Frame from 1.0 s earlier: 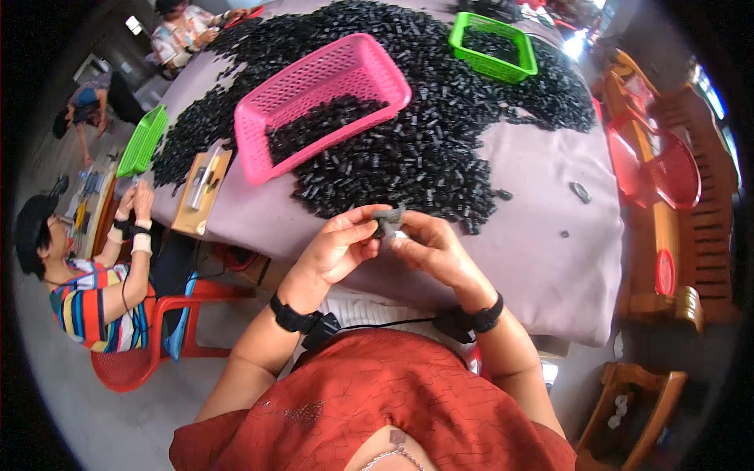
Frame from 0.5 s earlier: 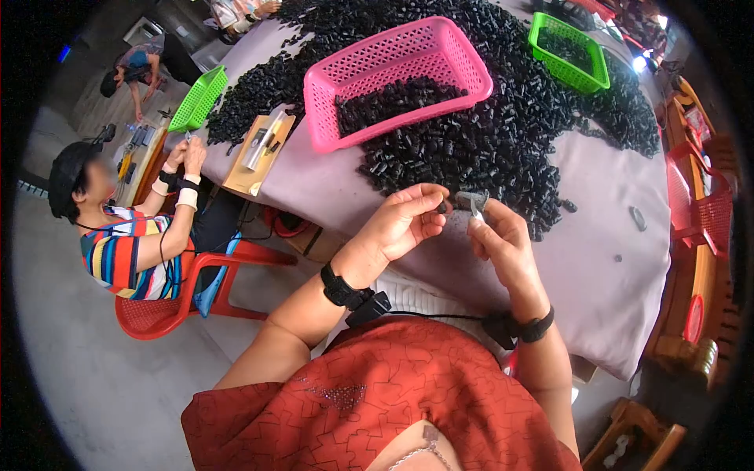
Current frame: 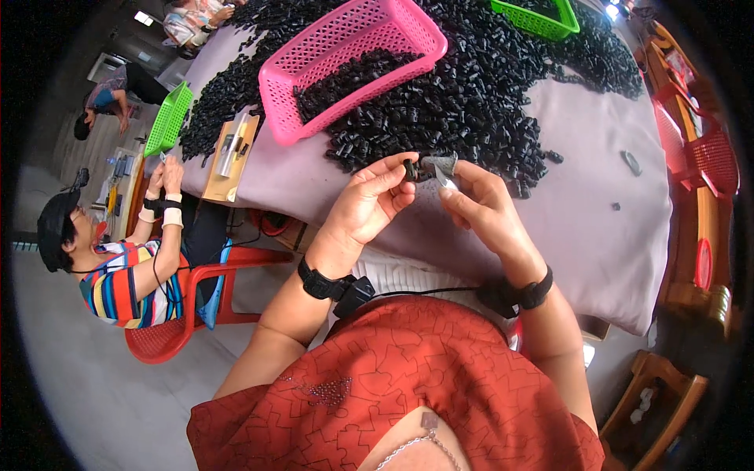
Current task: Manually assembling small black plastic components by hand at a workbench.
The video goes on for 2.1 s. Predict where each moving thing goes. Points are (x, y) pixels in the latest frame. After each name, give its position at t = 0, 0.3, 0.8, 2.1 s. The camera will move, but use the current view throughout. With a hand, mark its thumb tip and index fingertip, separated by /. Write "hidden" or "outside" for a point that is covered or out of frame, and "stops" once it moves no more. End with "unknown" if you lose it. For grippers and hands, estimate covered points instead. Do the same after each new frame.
small black plastic component: (410, 170) (416, 184) (414, 190) hidden
small trimming knife with white wrapped handle: (447, 185) (436, 198) (433, 202) (442, 190)
left hand: (396, 168)/(413, 154) (406, 174)/(419, 157) (405, 182)/(421, 161) (359, 133)/(363, 121)
right hand: (442, 191)/(433, 175) (434, 207)/(422, 174) (432, 214)/(418, 179) (437, 200)/(427, 184)

